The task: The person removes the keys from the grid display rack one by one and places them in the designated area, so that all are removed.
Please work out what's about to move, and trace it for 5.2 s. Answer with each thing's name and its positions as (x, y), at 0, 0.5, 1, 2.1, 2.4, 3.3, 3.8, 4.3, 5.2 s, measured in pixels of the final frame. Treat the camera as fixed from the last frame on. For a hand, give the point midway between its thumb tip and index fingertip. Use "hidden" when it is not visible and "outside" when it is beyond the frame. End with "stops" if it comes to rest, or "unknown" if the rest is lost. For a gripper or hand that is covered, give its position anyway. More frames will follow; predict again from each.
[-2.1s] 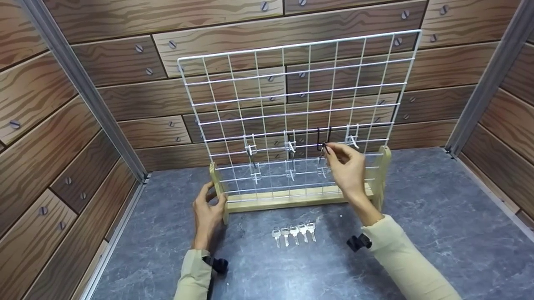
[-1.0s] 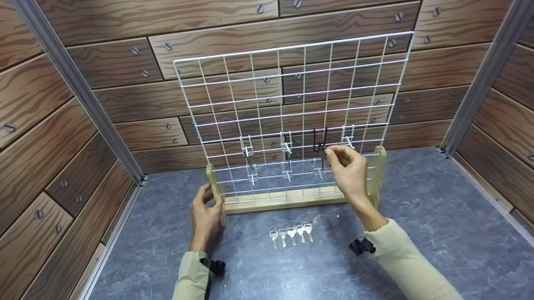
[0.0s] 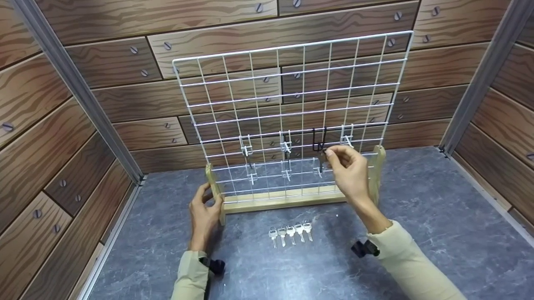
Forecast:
silver key on a ring: (321, 160) (321, 163) (323, 166) (322, 184) (321, 192) (320, 204) (320, 207) (318, 213) (317, 226)
right hand: (333, 155) (333, 157) (334, 160) (332, 179) (332, 185) (329, 198) (329, 200) (326, 205) (324, 219)

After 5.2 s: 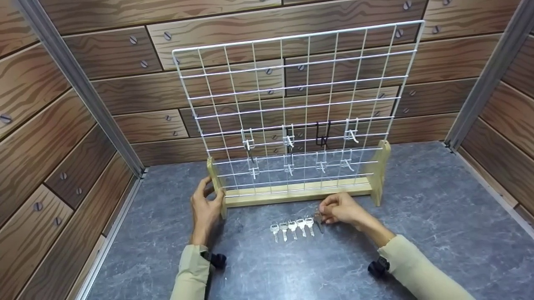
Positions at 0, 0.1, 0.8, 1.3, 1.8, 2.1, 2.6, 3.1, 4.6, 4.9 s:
right hand: (326, 214) (326, 214) (325, 215) (327, 216) (325, 216) (325, 215) (323, 206) (320, 200) (305, 163) (303, 156)

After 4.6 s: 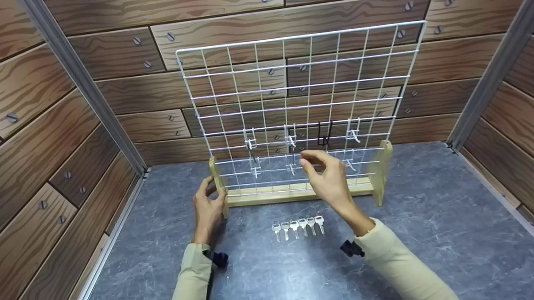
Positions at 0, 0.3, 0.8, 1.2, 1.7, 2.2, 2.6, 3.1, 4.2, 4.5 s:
silver key on a ring: (292, 151) (292, 151) (292, 152) (292, 153) (292, 155) (292, 158) (293, 159) (298, 170) (320, 187) (324, 189)
right hand: (307, 162) (304, 156) (301, 151) (300, 150) (302, 151) (302, 153) (304, 154) (308, 164) (327, 180) (331, 182)

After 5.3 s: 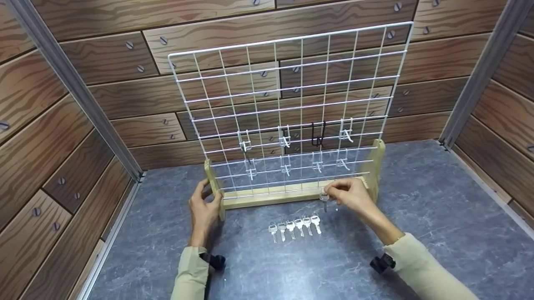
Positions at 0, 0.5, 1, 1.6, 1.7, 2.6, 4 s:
silver key on a ring: (325, 200) (323, 208) (324, 215) (324, 220) stops
right hand: (332, 192) (330, 200) (329, 208) stops

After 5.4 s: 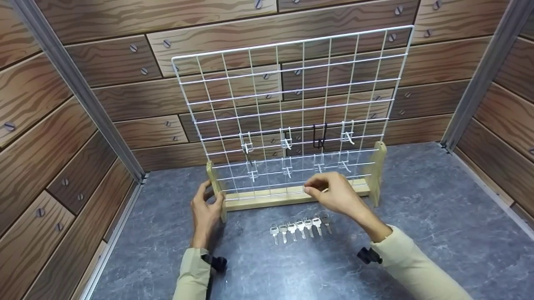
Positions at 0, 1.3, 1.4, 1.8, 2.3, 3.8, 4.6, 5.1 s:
right hand: (311, 193) (277, 170) (274, 170) (268, 165) (260, 157) stops

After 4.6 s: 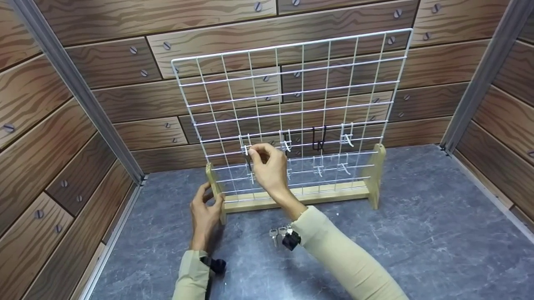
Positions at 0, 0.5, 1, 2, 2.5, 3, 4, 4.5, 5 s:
silver key on a ring: (248, 163) (248, 164) (248, 166) (257, 170) (269, 173) (276, 175) (294, 181) (305, 185) (314, 190)
right hand: (258, 155) (258, 157) (258, 159) (268, 165) (280, 167) (287, 169) (303, 175) (315, 180) (324, 184)

